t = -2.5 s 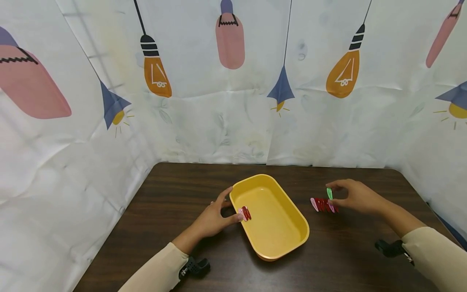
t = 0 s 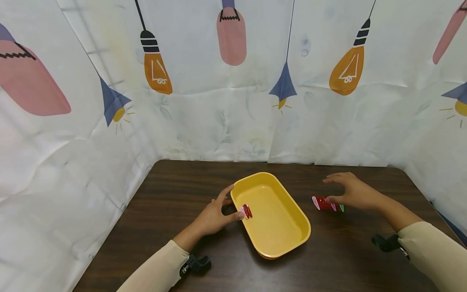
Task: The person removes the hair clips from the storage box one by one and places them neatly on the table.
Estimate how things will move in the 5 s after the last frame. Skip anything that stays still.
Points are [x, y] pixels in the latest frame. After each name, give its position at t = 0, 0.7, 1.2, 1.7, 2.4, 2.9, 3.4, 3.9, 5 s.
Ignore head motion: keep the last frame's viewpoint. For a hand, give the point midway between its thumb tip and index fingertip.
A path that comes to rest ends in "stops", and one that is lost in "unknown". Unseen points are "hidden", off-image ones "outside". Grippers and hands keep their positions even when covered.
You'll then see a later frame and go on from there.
right hand: [319, 193] [298, 191] [283, 193] [271, 195] [256, 197] [246, 195] [240, 201] [237, 208] [236, 217]

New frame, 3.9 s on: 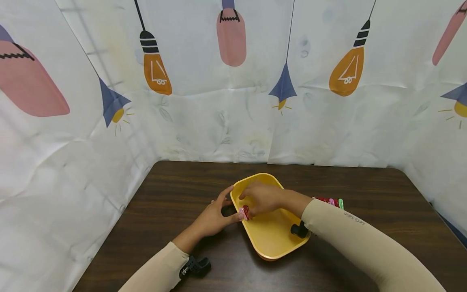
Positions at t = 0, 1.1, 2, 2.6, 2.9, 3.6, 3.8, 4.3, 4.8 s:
light pink hair clip: [242, 213] [242, 213] [242, 213] [246, 202] [250, 198] [259, 193] [263, 192] [274, 190] [285, 188]
right hand: [237, 209] [236, 218] [236, 217] [239, 205] [242, 203] [251, 197] [255, 196] [265, 193] [276, 191]

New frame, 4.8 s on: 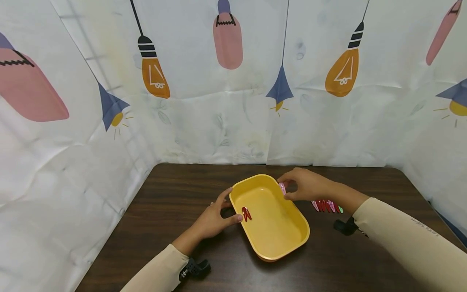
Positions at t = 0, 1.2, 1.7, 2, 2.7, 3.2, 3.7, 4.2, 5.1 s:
light pink hair clip: [283, 189] [309, 190] [319, 190] [323, 191] [332, 195] [340, 199] [345, 204] [345, 205] [345, 210]
right hand: [274, 192] [303, 192] [313, 192] [317, 193] [327, 197] [334, 201] [338, 206] [339, 208] [335, 200]

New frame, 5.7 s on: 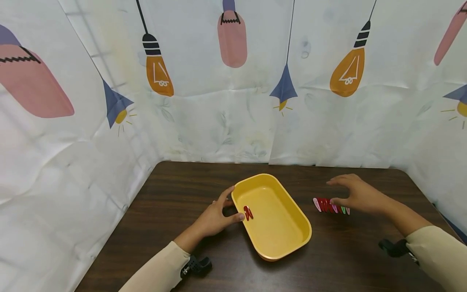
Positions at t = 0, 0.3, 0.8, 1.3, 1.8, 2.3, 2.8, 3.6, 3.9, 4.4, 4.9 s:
right hand: [324, 195] [318, 194] [304, 194] [289, 195] [278, 192] [267, 190] [257, 190] [242, 193] [239, 199] [238, 209] [240, 216]

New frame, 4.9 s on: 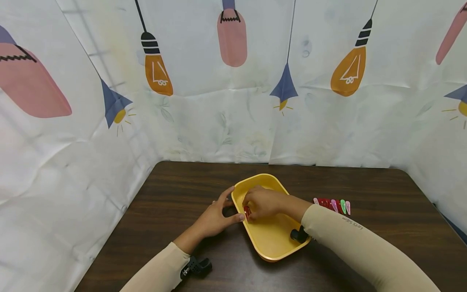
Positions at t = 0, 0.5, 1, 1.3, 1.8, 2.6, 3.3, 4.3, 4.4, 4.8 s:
red hair clip: [247, 213] [247, 212] [247, 212] [247, 211] [248, 203] [260, 194] [277, 193] [302, 192] [305, 192] [314, 193]
right hand: [240, 217] [239, 219] [239, 219] [239, 218] [239, 208] [252, 200] [269, 197] [294, 196] [297, 196] [307, 195]

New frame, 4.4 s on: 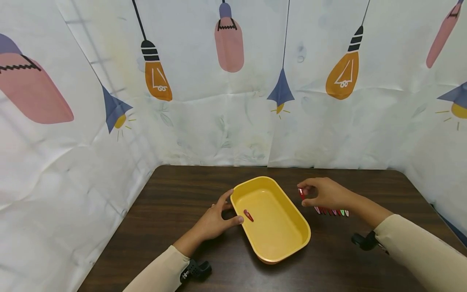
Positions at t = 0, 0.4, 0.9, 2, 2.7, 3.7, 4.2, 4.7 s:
red hair clip: [302, 194] [312, 194] [319, 197] [342, 198] [348, 202] [350, 208] stops
right hand: [295, 197] [305, 197] [312, 199] [335, 200] [342, 206] [344, 211] [345, 213] [343, 208]

